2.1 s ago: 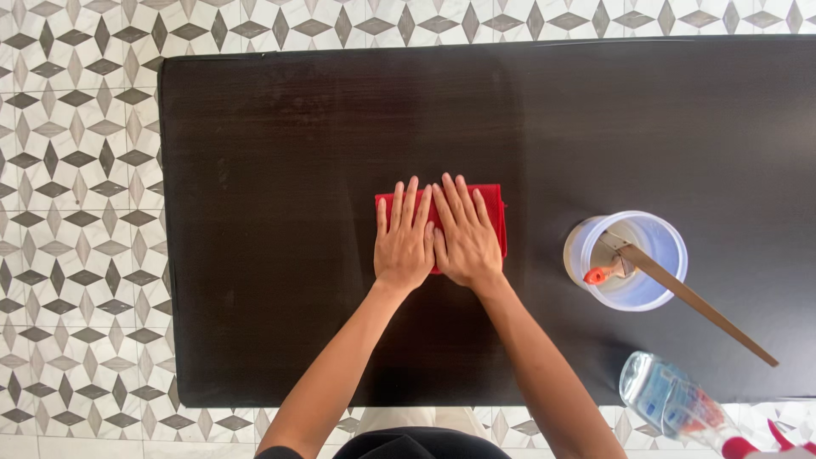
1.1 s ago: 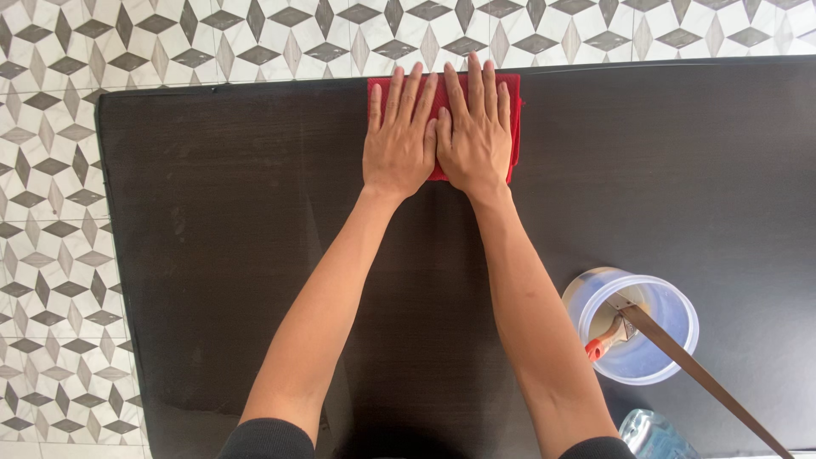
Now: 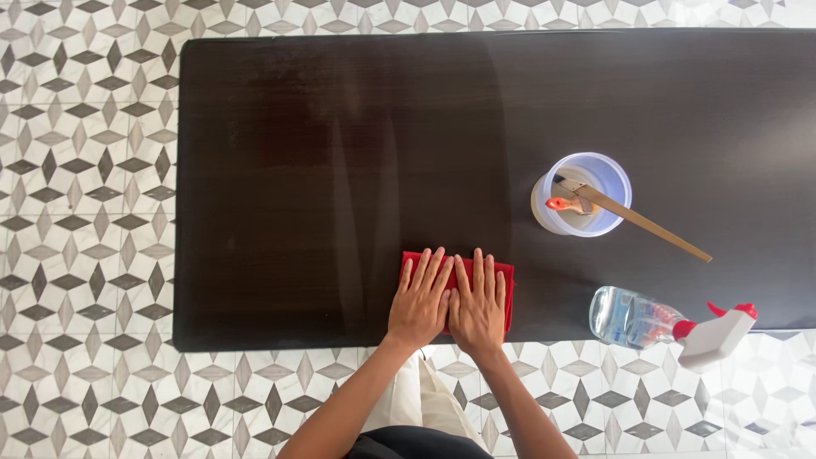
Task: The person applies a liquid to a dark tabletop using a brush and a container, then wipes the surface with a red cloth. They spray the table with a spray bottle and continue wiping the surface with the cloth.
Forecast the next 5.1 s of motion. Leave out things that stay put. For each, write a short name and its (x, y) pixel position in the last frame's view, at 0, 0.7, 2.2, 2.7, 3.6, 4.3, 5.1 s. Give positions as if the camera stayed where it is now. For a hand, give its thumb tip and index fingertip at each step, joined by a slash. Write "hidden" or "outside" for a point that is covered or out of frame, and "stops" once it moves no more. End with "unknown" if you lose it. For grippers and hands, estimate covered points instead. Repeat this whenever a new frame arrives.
red folded cloth: (456, 295) (408, 308) (392, 272) (403, 235) (423, 155) (389, 195) (404, 298)
left hand: (448, 291)/(447, 258) (396, 301)/(389, 271) (382, 267)/(376, 236) (393, 229)/(387, 198) (413, 146)/(413, 115) (377, 191)/(371, 157) (393, 294)/(389, 263)
right hand: (453, 290)/(461, 256) (401, 304)/(400, 268) (387, 266)/(389, 233) (398, 227)/(401, 195) (415, 146)/(425, 114) (381, 192)/(384, 156) (399, 294)/(404, 260)

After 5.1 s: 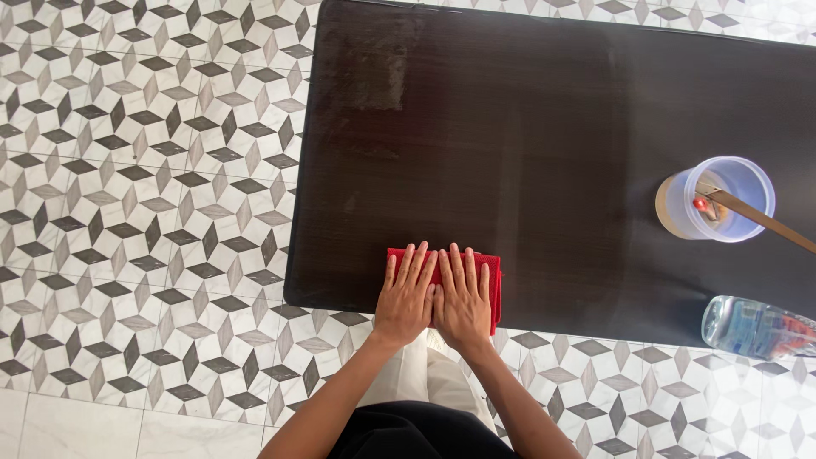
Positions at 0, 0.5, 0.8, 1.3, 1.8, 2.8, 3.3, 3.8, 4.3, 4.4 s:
red folded cloth: (442, 291) (442, 267) (439, 240) (440, 199) (455, 158) (422, 156) (426, 262) (428, 276) (437, 213) (435, 201)
left hand: (432, 285)/(431, 253) (432, 257)/(434, 226) (430, 230)/(432, 199) (429, 190)/(431, 158) (446, 148)/(450, 115) (410, 150)/(408, 115) (416, 258)/(409, 225) (419, 269)/(415, 237) (425, 204)/(427, 173) (425, 191)/(426, 160)
right hand: (438, 286)/(446, 252) (437, 259)/(447, 224) (434, 232)/(445, 198) (434, 191)/(444, 157) (448, 150)/(462, 115) (415, 152)/(422, 115) (420, 258)/(423, 224) (424, 273)/(430, 239) (429, 207)/(440, 174) (427, 194)/(438, 162)

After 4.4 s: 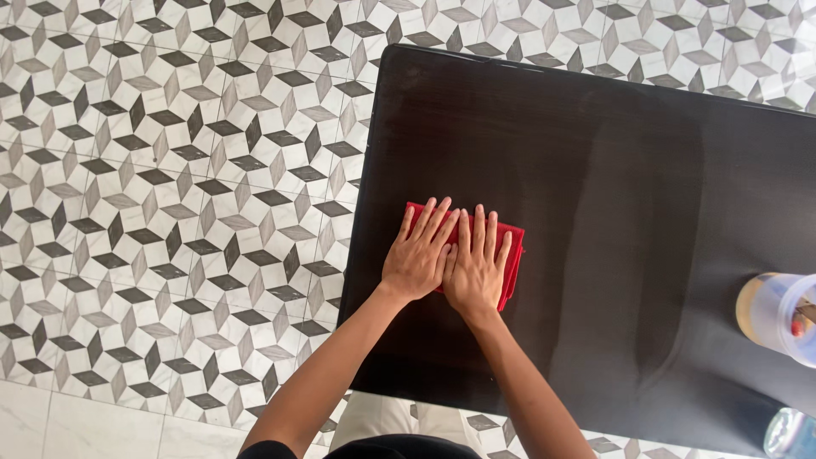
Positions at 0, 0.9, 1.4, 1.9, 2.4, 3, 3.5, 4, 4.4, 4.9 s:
red folded cloth: (460, 256) (453, 142) (405, 232) (372, 338) (479, 363) (417, 329) (440, 316) (521, 345) (487, 384) (479, 320)
left hand: (450, 245)/(454, 210) (441, 133)/(446, 99) (383, 229)/(379, 194) (359, 339)/(350, 307) (470, 363)/(470, 328) (397, 331)/(393, 300) (431, 312)/(423, 280) (510, 337)/(509, 303) (476, 381)/(474, 347) (466, 317)/(459, 284)
right hand: (452, 248)/(467, 213) (446, 136)/(457, 100) (390, 232)/(392, 192) (362, 343)/(362, 306) (475, 363)/(484, 328) (400, 328)/(406, 293) (435, 311)/(438, 278) (517, 337)/(524, 304) (477, 377)/(486, 344) (469, 317)/(472, 283)

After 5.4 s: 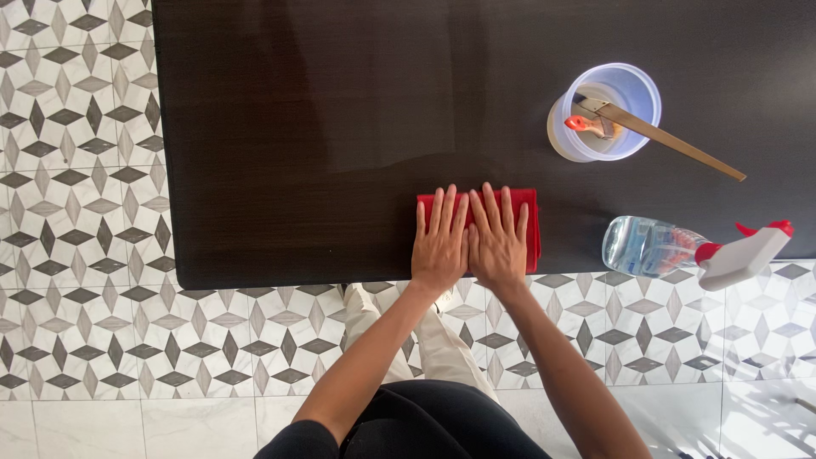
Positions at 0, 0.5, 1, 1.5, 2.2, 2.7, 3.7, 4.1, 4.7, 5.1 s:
red folded cloth: (478, 232) (386, 248) (359, 208) (455, 189) (384, 260) (338, 202) (350, 266) (295, 241) (377, 193) (414, 257)
left hand: (469, 228)/(462, 195) (371, 252)/(358, 223) (347, 211)/(327, 184) (445, 187)/(438, 154) (369, 263)/(355, 236) (327, 204)/(308, 176) (337, 273)/(320, 244) (287, 247)/(265, 220) (367, 191)/(350, 157) (405, 258)/(391, 225)
right hand: (472, 227)/(475, 193) (369, 248)/(366, 214) (341, 208)/(335, 175) (450, 186)/(452, 151) (368, 263)/(364, 229) (324, 201)/(315, 168) (320, 289)/(326, 240) (266, 262)/(268, 216) (354, 202)/(361, 159) (388, 269)/(404, 223)

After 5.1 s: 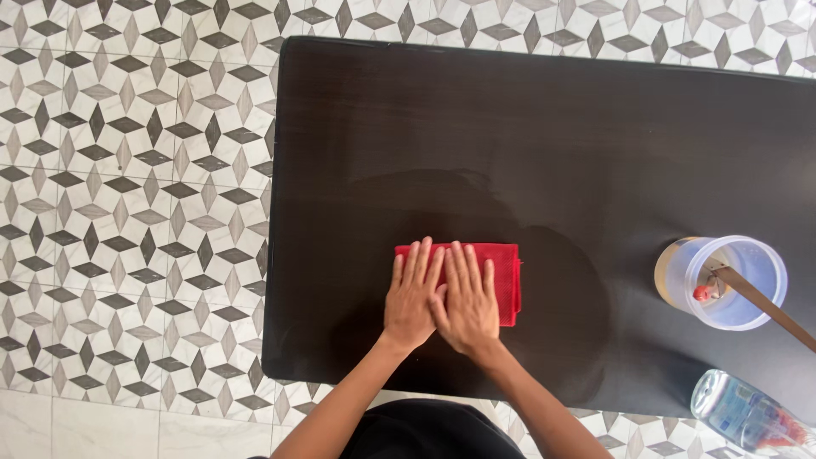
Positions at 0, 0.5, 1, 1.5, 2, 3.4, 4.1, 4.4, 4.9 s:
red folded cloth: (456, 284) (358, 227) (417, 183) (412, 277) (367, 186) (456, 121) (511, 267) (449, 229) (441, 110)
left hand: (446, 284)/(437, 249) (346, 229)/(330, 195) (409, 179)/(398, 142) (398, 279)/(390, 243) (355, 191)/(339, 157) (444, 124)/(429, 81) (500, 269)/(490, 230) (434, 236)/(416, 202) (432, 116)/(409, 77)
right hand: (429, 293)/(451, 250) (330, 239)/(342, 195) (394, 183)/(411, 141) (380, 289)/(404, 243) (340, 196)/(352, 153) (433, 127)/(445, 80) (485, 275)/(506, 233) (422, 246)/(432, 200) (418, 117)/(424, 71)

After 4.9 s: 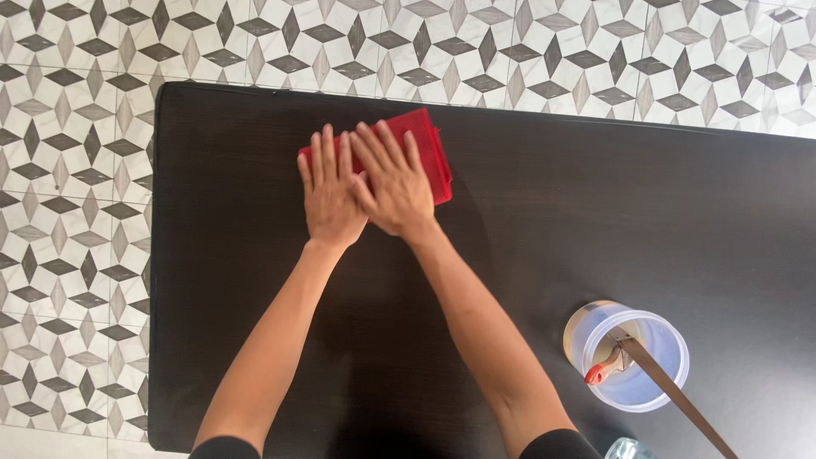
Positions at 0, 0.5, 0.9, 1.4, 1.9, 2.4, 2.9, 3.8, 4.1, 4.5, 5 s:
red folded cloth: (376, 167) (458, 158) (473, 221) (458, 334) (427, 399) (419, 379) (411, 376) (360, 413) outside outside outside
clear spray bottle with white and red trigger head: (627, 450) (627, 450) (627, 450) (627, 450) (627, 450) (627, 450) (627, 450) outside outside outside outside
left hand: (368, 172)/(342, 133) (445, 154)/(436, 111) (460, 219)/(451, 175) (447, 332)/(437, 291) (417, 399)/(407, 360) (414, 381)/(397, 343) (424, 414)/(417, 379) (340, 449)/(334, 415) outside/(305, 458) outside outside
right hand: (351, 177)/(355, 131) (442, 156)/(456, 115) (452, 225)/(475, 183) (436, 339)/(459, 298) (403, 408)/(424, 363) (465, 430)/(480, 401) (605, 423)/(699, 419) (494, 431)/(497, 418) outside outside outside

